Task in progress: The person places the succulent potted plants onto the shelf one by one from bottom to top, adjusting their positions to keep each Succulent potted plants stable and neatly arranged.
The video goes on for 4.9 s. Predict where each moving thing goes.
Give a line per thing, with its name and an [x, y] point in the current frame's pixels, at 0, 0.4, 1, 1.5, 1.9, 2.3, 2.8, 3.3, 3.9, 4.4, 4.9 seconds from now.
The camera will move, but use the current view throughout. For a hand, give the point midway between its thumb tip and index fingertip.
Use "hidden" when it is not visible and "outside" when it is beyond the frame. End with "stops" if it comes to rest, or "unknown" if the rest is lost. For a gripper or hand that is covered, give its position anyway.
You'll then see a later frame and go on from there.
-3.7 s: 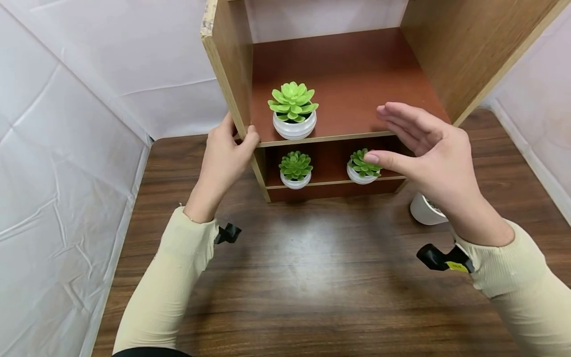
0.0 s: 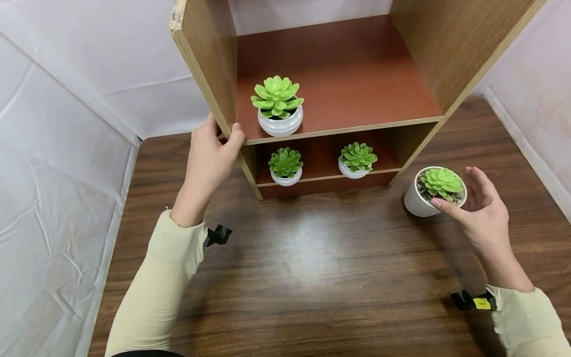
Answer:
right hand: [449, 186] [444, 190] [440, 195] [433, 194] [430, 195] [430, 197] [431, 197] [439, 198] [445, 196] [444, 194] [441, 192]

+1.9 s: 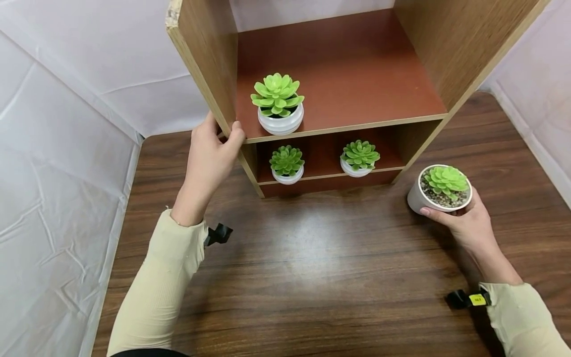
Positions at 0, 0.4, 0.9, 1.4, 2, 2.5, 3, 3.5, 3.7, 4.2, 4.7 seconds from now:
right hand: [434, 194] [434, 195] [435, 196] [443, 197] [449, 195] [449, 193] [446, 191] [441, 187] [441, 185] [437, 180] [435, 174]

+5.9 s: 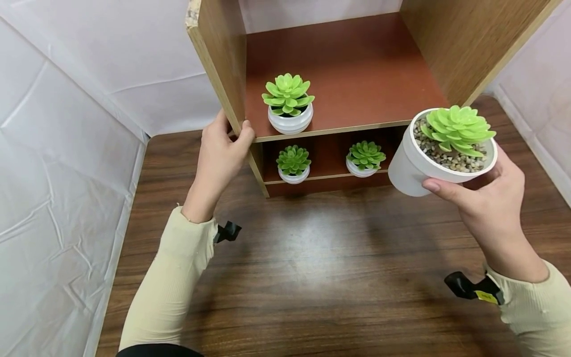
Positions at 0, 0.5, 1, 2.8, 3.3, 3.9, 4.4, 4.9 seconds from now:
right hand: [436, 157] [439, 147] [442, 139] unknown

